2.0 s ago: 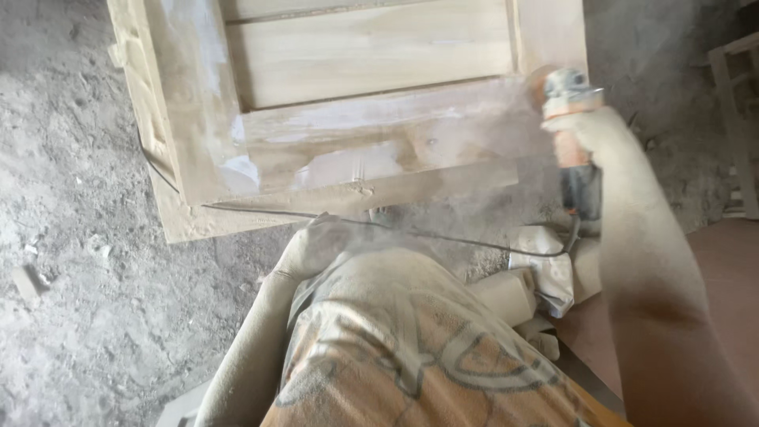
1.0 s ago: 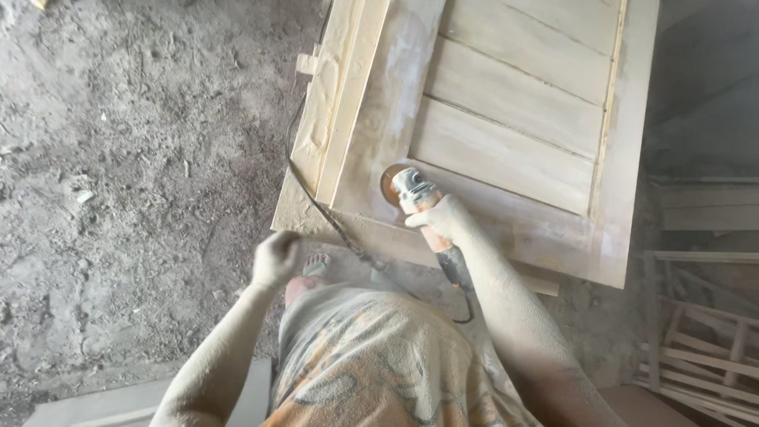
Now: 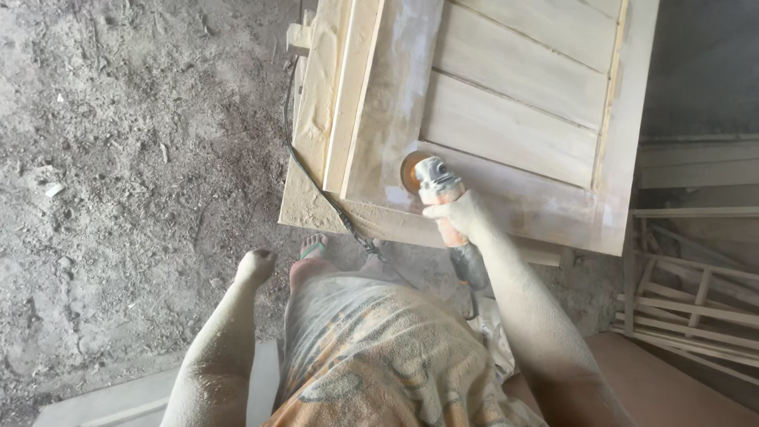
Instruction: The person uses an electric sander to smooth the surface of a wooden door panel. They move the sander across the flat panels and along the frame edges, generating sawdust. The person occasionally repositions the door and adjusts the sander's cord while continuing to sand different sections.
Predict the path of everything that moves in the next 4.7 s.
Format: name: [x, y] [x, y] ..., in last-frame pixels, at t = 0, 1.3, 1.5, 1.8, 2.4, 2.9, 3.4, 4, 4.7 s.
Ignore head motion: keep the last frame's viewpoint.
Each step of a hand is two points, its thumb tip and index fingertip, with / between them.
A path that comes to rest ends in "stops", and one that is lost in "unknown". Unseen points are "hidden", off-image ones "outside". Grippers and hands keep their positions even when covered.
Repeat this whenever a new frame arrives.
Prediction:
orange and black electric disc sander: [447, 213] [434, 233] [438, 216] [421, 211] [407, 218] [400, 211] [404, 203] [423, 119] [451, 66]
left hand: [275, 253]/[272, 253] [268, 268]/[261, 272] [268, 269]/[263, 271] [268, 263]/[261, 265] [268, 275]/[264, 277] [267, 276]/[263, 278] [265, 287]/[265, 286] [278, 284]/[276, 285] [266, 253]/[265, 256]
right hand: [424, 215]/[429, 207] [416, 231]/[426, 220] [415, 220]/[424, 212] [404, 223]/[414, 211] [390, 225]/[402, 206] [383, 220]/[394, 203] [386, 211]/[394, 190] [406, 129]/[408, 114] [428, 66]/[430, 61]

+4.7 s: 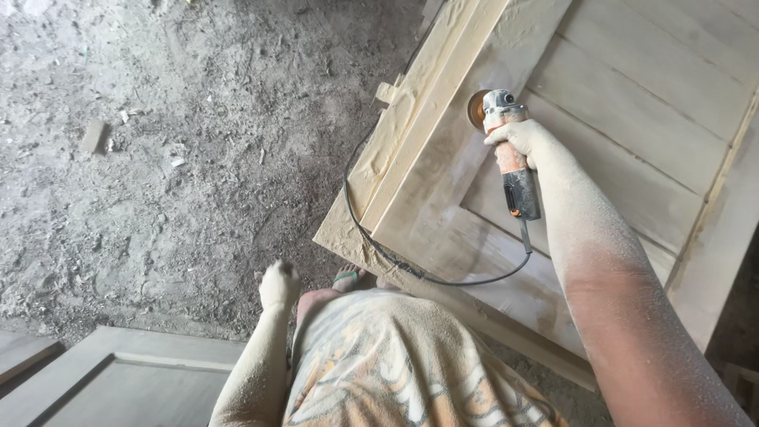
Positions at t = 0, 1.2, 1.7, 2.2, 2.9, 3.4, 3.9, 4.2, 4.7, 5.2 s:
orange and black electric disc sander: [508, 149] [507, 204] [532, 148] [503, 214] [480, 233] [518, 169] [478, 242] [454, 255] [493, 174] [495, 174]
black power cord: [366, 237] [383, 251] [382, 246] [374, 246] [370, 246] [374, 247] [366, 243] [370, 250] [373, 250] [375, 255]
left hand: [293, 266]/[293, 269] [343, 211]/[335, 209] stops
right hand: [485, 144]/[489, 140] [487, 212]/[490, 200] [512, 144]/[515, 138] [481, 216]/[482, 202] [461, 240]/[467, 226] [499, 166]/[500, 157] [462, 246]/[463, 232] [442, 266]/[455, 254] [475, 175]/[479, 166] [479, 171]/[481, 166]

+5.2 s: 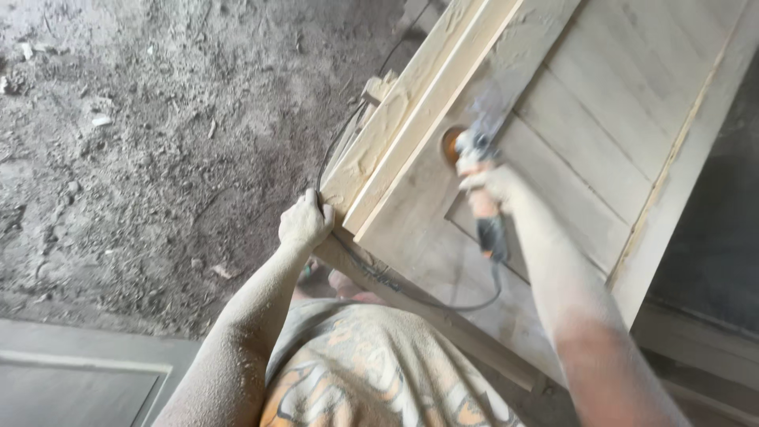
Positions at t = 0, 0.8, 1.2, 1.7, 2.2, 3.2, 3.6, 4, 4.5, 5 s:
orange and black electric disc sander: [479, 190] [469, 194] [506, 158] [453, 209] [457, 211] [462, 195] [461, 178] [440, 215] [473, 187] [490, 169]
right hand: [465, 185]/[466, 179] [449, 196]/[448, 183] [488, 150]/[490, 146] [437, 207]/[439, 195] [440, 214]/[438, 201] [449, 187]/[451, 179] [443, 179]/[447, 172] [423, 217]/[423, 203] [456, 191]/[455, 178] [471, 169]/[471, 161]

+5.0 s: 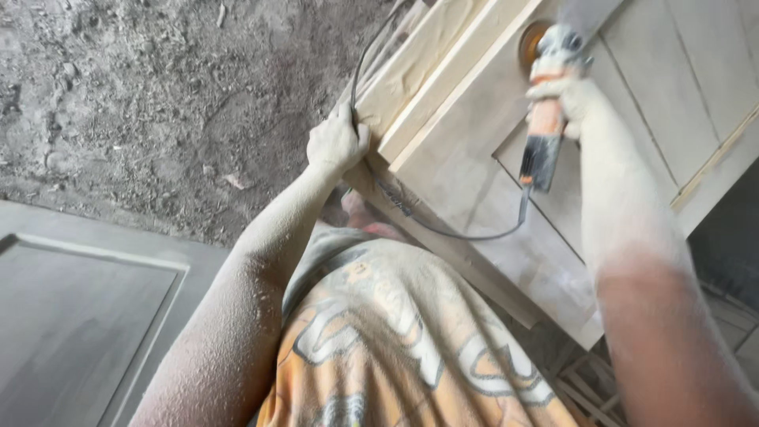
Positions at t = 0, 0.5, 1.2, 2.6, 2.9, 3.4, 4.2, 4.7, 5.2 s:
orange and black electric disc sander: [548, 104] [463, 201] [567, 95] [466, 243] [483, 212] [499, 181] [579, 87] [484, 177] [518, 143]
black power cord: [389, 190] [387, 186] [394, 183] [370, 201] [374, 189] [386, 190] [392, 190] stops
right hand: [525, 102]/[526, 91] [447, 211]/[458, 195] [546, 92]/[547, 81] [451, 240]/[458, 226] [461, 218]/[466, 203] [480, 182]/[486, 166] [561, 78]/[562, 72] [467, 190]/[473, 175] [497, 151]/[495, 133]

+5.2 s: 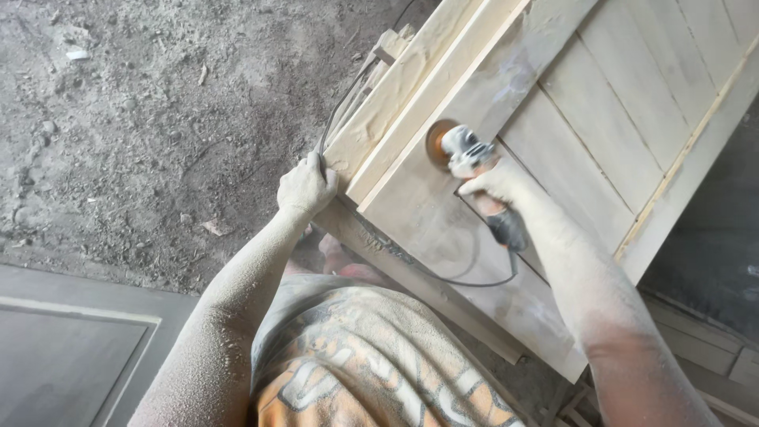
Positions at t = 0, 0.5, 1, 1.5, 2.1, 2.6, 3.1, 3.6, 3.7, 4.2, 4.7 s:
orange and black electric disc sander: [479, 181] [495, 153] [463, 178] [458, 207] [432, 197] [469, 284] [468, 282] [487, 294] [497, 304] [560, 371] [518, 321]
black power cord: [365, 225] [362, 226] [359, 232] [364, 226] [370, 235] [351, 239] [347, 246] [345, 265] [340, 277] [412, 355] [421, 355]
left hand: [328, 171]/[316, 163] [329, 168]/[317, 163] [327, 171]/[315, 165] [328, 169]/[316, 161] [336, 167]/[323, 163] [329, 169]/[315, 165] [327, 163]/[318, 166] [289, 195]/[283, 183] [287, 208]/[279, 199] [358, 289]/[345, 286] [349, 289]/[336, 289]
right hand: [461, 190]/[458, 173] [479, 151]/[480, 138] [448, 182]/[449, 167] [441, 216]/[445, 199] [412, 207]/[416, 193] [452, 275]/[459, 255] [455, 277]/[466, 271] [448, 285]/[453, 280] [474, 294]/[478, 289] [553, 361]/[554, 358] [508, 316]/[512, 305]

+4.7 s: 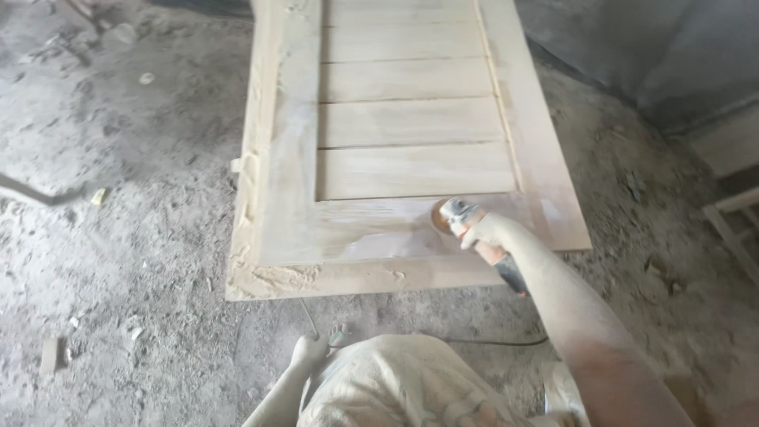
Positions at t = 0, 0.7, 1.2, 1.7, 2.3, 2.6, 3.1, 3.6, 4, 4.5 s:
orange and black electric disc sander: [480, 241] [332, 239] [430, 242] [553, 245] [577, 263] [587, 249] [577, 199] [576, 227] [581, 235] [583, 244]
black power cord: [445, 340] [376, 322] [387, 338] [496, 347] [465, 259] [470, 255] [513, 301] [502, 327] [413, 352] [449, 377]
left hand: [328, 331]/[326, 342] outside [303, 352]/[299, 363] [399, 313]/[395, 319] [420, 223]/[422, 226] [430, 228]/[428, 226] [473, 309]/[478, 301] [471, 328]/[470, 323] [461, 372]/[463, 372] [439, 376]/[440, 374]
right hand: [464, 244]/[465, 234] [318, 250]/[325, 236] [415, 250]/[423, 237] [534, 248]/[535, 237] [560, 269]/[561, 257] [569, 253]/[572, 246] [568, 213]/[565, 209] [592, 245]/[585, 232] [574, 249]/[563, 238] [568, 255]/[559, 245]

